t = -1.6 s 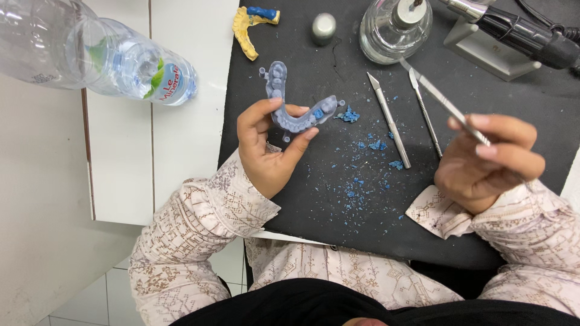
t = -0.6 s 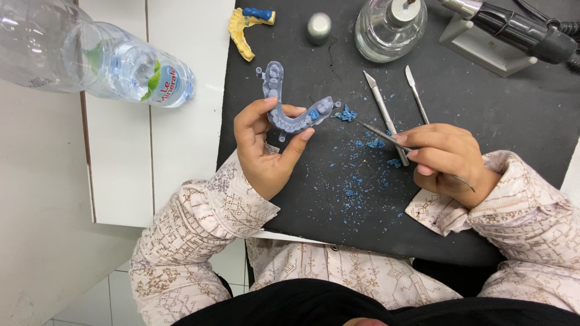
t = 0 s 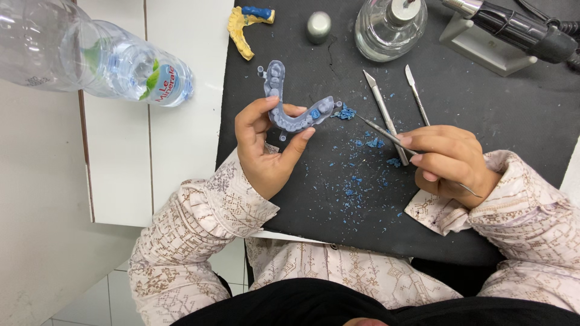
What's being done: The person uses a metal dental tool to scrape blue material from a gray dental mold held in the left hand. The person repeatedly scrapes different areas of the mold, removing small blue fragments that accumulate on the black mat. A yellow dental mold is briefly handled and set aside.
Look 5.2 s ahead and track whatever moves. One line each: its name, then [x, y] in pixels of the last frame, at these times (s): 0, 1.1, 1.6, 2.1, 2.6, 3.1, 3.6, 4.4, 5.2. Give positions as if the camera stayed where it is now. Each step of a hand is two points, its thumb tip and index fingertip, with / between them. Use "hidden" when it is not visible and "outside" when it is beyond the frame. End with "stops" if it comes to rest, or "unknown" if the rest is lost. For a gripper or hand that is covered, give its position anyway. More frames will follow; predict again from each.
gray dental mold: [289, 122] [316, 130] [316, 130] [316, 130] [317, 130] [317, 130] [318, 132] [313, 133] [324, 152]
metal dental tool with curved tips: [415, 154] [413, 188] [412, 187] [411, 189] [412, 188] [412, 192] [411, 192] [464, 79] [457, 83]
left hand: [308, 132]/[275, 99] [327, 144]/[307, 108] [328, 144]/[309, 109] [328, 145]/[309, 109] [328, 145]/[309, 109] [328, 145]/[309, 109] [329, 147]/[310, 112] [325, 146]/[303, 116] [336, 170]/[320, 141]
right hand: [414, 168]/[421, 155] [415, 191]/[432, 206] [414, 198]/[429, 204] [412, 199]/[428, 205] [413, 198]/[430, 205] [411, 198]/[430, 210] [413, 196]/[431, 212] [467, 104]/[466, 97] [461, 109]/[458, 101]

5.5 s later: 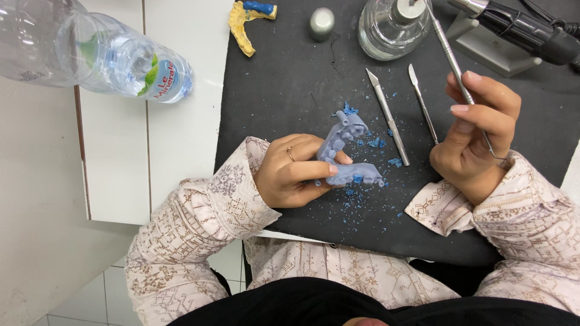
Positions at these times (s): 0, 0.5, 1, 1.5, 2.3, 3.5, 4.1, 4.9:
gray dental mold: [333, 158] [333, 161] [323, 147] [322, 147] [322, 149] [322, 149] [321, 148] [317, 147]
metal dental tool with curved tips: [461, 82] [462, 82] [432, 179] [423, 209] [423, 213] [421, 213] [419, 213] [469, 82]
left hand: [340, 187]/[334, 168] [341, 191]/[334, 170] [336, 165]/[321, 140] [336, 166]/[320, 140] [336, 167]/[320, 141] [336, 167]/[320, 143] [336, 167]/[319, 142] [332, 158]/[312, 139]
right hand: [464, 109]/[463, 101] [466, 109]/[464, 100] [439, 206]/[457, 206] [420, 206]/[455, 230] [415, 207]/[453, 233] [423, 218]/[453, 236] [431, 233]/[452, 236] [477, 115]/[477, 109]

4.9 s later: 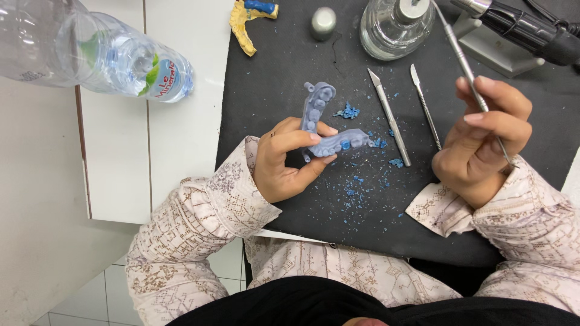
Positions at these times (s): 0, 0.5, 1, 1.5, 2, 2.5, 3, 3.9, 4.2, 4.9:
gray dental mold: [319, 145] [337, 147] [337, 147] [305, 100] [268, 124] stops
yellow dental mold with blue wax: [246, 17] [246, 17] [246, 17] [246, 17] [246, 17] [260, 26] [329, 132] [327, 134] [327, 129] [249, 33]
metal dental tool with curved tips: [471, 80] [469, 73] [466, 75] [468, 73] [468, 71] [468, 70] [473, 70] [472, 70] [471, 71] [467, 69]
left hand: [333, 156]/[313, 137] [343, 168]/[336, 146] [344, 169]/[335, 146] [307, 110]/[302, 92] [265, 57]/[226, 18] [247, 35]/[238, 29] [314, 128]/[308, 112] [315, 133]/[309, 117] [314, 127]/[308, 111] [236, 55]/[222, 59]
right hand: [479, 113]/[479, 107] [472, 103]/[469, 101] [469, 105]/[465, 102] [471, 105]/[467, 102] [469, 101]/[467, 99] [472, 100]/[467, 98] [479, 107]/[477, 103] [477, 107]/[476, 100] [476, 108]/[475, 102] [472, 108]/[471, 101]

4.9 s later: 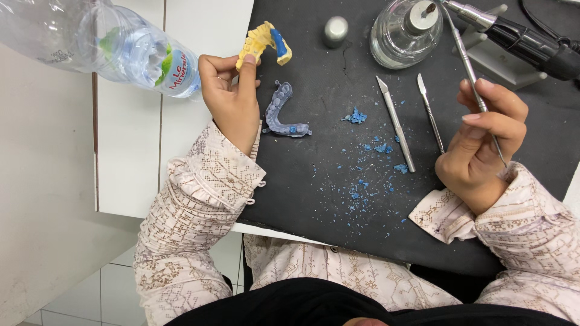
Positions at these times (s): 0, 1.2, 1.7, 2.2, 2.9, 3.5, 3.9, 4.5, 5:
gray dental mold: [275, 123] [275, 123] [275, 123] [275, 123] [301, 112] [345, 128] [357, 148] [355, 139] [357, 151]
yellow dental mold with blue wax: [265, 38] [273, 30] [294, 48] [299, 51] stops
metal dental tool with curved tips: [472, 80] [471, 79] [472, 79] [472, 81] [473, 81] [476, 84] [475, 88] [467, 85] [432, 151]
left hand: [250, 59]/[237, 62] [274, 60]/[254, 69] [285, 71]/[272, 75] [300, 103]/[261, 91] [307, 170]/[288, 97] [327, 167]/[347, 114] [337, 156]/[356, 128] [332, 137]/[321, 116] [332, 159]/[329, 128]
right hand: [477, 117]/[475, 111] [477, 115]/[475, 111] [478, 114]/[474, 111] [475, 115]/[474, 113] [477, 115]/[474, 113] [480, 118]/[480, 113] [479, 118]/[477, 115] [470, 117]/[468, 111] [431, 199]/[443, 200]

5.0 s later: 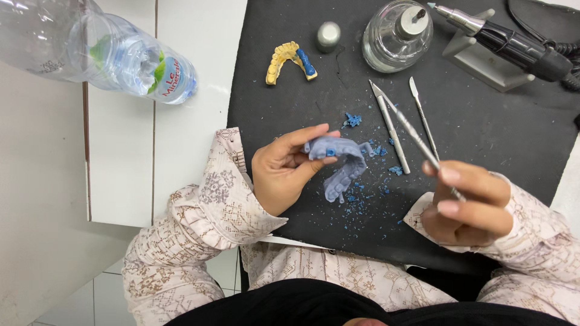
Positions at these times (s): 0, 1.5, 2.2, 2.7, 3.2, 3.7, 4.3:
gray dental mold: [351, 152] [353, 154] [354, 140] [353, 133] [360, 127] [363, 138] [364, 149]
metal dental tool with curved tips: [425, 150] [375, 212] [446, 132] [477, 75] stops
left hand: [326, 160]/[322, 129] [329, 186]/[311, 166] [326, 153]/[306, 138] [326, 140]/[312, 126] [328, 145]/[321, 126] [332, 160]/[317, 151] [340, 181]/[313, 165]
right hand: [425, 198]/[436, 199] [383, 231]/[390, 240] [437, 177]/[446, 179] [485, 101]/[493, 96] [486, 103]/[493, 97] [487, 107]/[495, 100] [492, 107]/[498, 100]

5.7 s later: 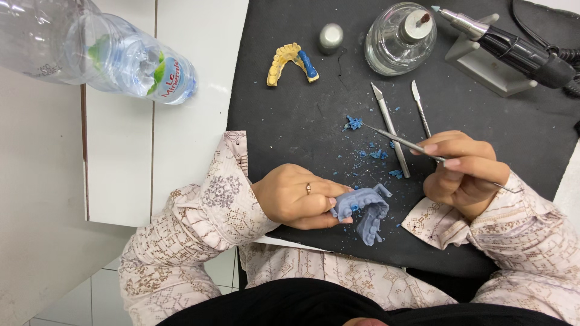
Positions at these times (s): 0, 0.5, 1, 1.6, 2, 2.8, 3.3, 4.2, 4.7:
gray dental mold: [372, 198] [372, 197] [369, 177] [365, 165] [365, 164] [365, 164] [367, 165] [368, 163] [367, 161]
metal dental tool with curved tips: [438, 158] [430, 155] [448, 159] [436, 235] [429, 232] [428, 233] [467, 171] [474, 87] [466, 92]
left hand: [345, 221]/[312, 208] [344, 221]/[313, 207] [345, 202]/[307, 195] [344, 196]/[309, 189] [344, 196]/[310, 188] [344, 196]/[313, 187] [346, 197]/[309, 188] [346, 191]/[310, 185] [346, 192]/[312, 184]
right hand: [449, 163]/[460, 160] [433, 155]/[440, 152] [471, 169]/[480, 159] [476, 267]/[480, 261] [460, 255]/[473, 256] [454, 252]/[471, 259] [481, 215]/[493, 220] [477, 116]/[475, 116] [468, 122]/[470, 120]

